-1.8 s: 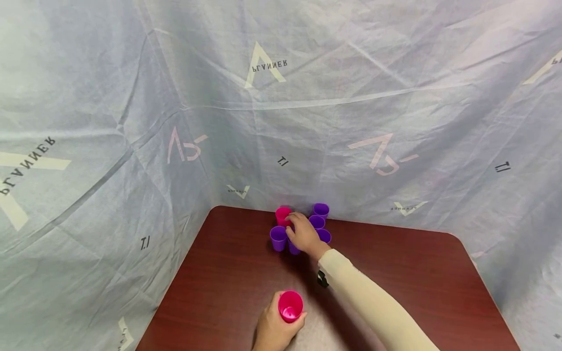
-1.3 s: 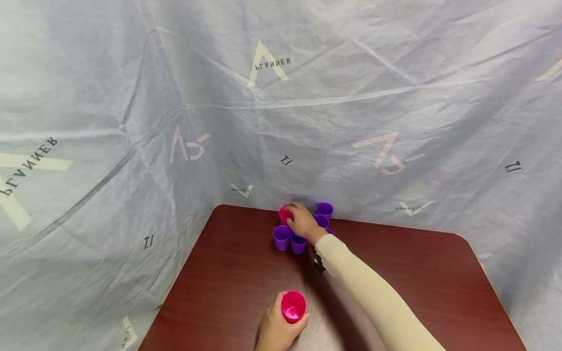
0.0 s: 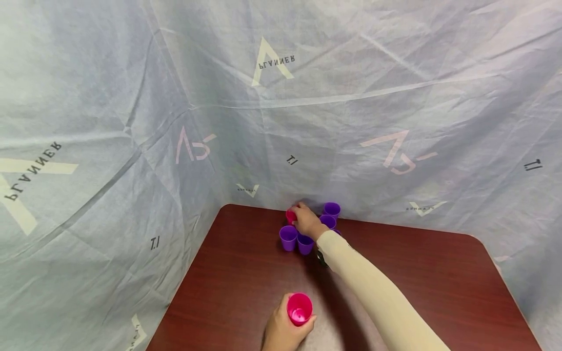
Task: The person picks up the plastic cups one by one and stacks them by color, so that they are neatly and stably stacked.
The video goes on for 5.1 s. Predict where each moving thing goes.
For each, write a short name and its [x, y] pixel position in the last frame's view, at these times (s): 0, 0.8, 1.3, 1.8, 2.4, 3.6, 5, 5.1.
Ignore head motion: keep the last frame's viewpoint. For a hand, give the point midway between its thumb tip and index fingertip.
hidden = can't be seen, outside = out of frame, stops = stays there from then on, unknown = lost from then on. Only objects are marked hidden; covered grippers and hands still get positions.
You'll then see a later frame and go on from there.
pink plastic cup: [292, 215] [297, 209] [297, 214] [296, 225] [300, 244] [302, 291] [303, 308] [302, 307]
right hand: [292, 217] [300, 210] [300, 214] [299, 222] [298, 236] [295, 280] [296, 310] [295, 310]

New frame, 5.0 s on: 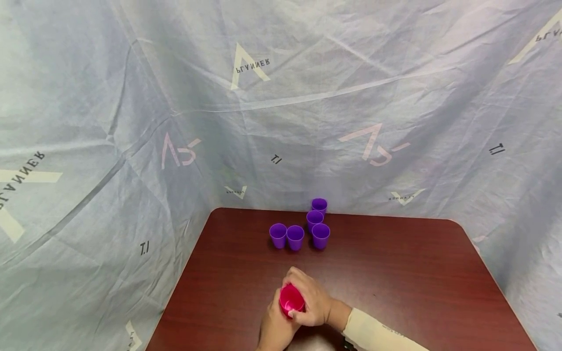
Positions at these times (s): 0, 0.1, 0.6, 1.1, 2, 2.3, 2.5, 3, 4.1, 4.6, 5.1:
stack of pink plastic cups: [292, 308] [291, 308] [287, 306] [277, 301] [270, 296] stops
pink plastic cup: [292, 298] [291, 298] [286, 295] [276, 289] [270, 283] stops
purple plastic cup: [321, 236] [321, 236] [321, 236] [321, 236] [320, 232] [323, 234] [325, 242] [328, 257] [323, 281] [321, 285] [316, 292]
left hand: [296, 303] [296, 303] [294, 299] [284, 291] [277, 287] [277, 287] [277, 286] [277, 287] [275, 317] [300, 324] [308, 303]
right hand: [286, 301] [285, 302] [286, 294] [311, 253] [320, 228] [323, 232] [323, 240] [322, 257] [313, 280] [310, 283] [305, 293]

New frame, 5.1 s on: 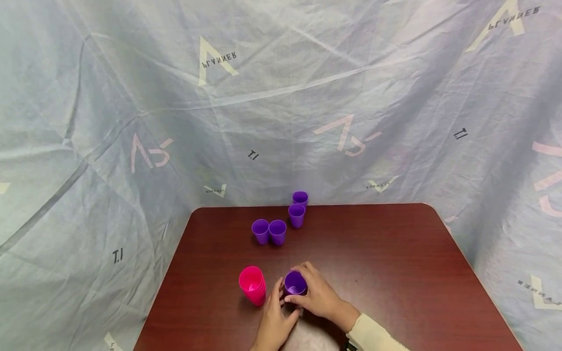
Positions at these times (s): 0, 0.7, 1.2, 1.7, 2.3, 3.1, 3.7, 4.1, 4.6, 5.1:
purple plastic cup: [295, 285] [294, 291] [295, 293] [294, 293] [294, 292] [293, 292] [293, 293] [294, 298] [293, 301] hidden
purple plastic cup: [278, 232] [278, 232] [278, 232] [278, 232] [281, 233] [291, 248] [295, 264] [295, 273] [295, 282] [292, 288]
right hand: [288, 286] [288, 291] [291, 253] [281, 236] [281, 244] [288, 244] [294, 252] [292, 265] [289, 282] [285, 294]

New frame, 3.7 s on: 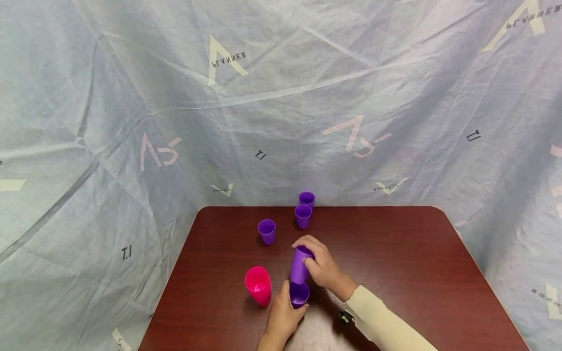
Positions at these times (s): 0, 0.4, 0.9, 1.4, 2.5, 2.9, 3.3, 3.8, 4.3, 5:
purple plastic cup: [301, 265] [301, 275] [301, 284] [298, 290] stops
purple plastic cup: [267, 231] [267, 231] [267, 231] [267, 231] [267, 231] [267, 231] [267, 231] [267, 231] [268, 233] [276, 238]
right hand: [300, 254] [298, 266] [294, 284] [291, 295] [288, 275] [289, 258] [279, 246] [269, 235] [273, 244] [276, 238]

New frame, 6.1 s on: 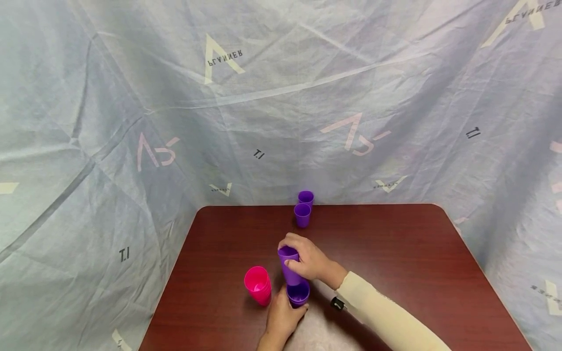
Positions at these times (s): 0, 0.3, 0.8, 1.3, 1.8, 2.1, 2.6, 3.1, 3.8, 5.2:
purple plastic cup: [291, 265] [293, 272] [295, 283] [296, 290] stops
purple plastic cup: [302, 215] [302, 215] [302, 215] [302, 215] [302, 215] [302, 215] [302, 215] [302, 215] [300, 215] [304, 258]
right hand: [284, 258] [285, 268] [290, 284] [292, 294] [288, 294] [289, 277] [295, 247] [297, 221] [300, 223] [301, 245]

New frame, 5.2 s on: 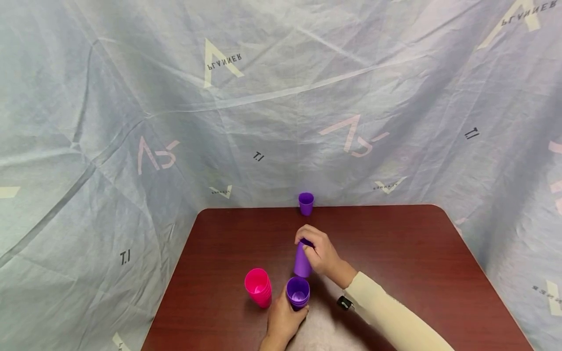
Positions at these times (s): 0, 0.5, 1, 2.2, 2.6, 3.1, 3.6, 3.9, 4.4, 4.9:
purple plastic cup: [303, 258] [300, 274] [299, 287] [296, 295] [296, 294] stops
right hand: [301, 246] [296, 267] [293, 285] [287, 297] [289, 296] [288, 290] [295, 268] [299, 251] [305, 217] [306, 211]

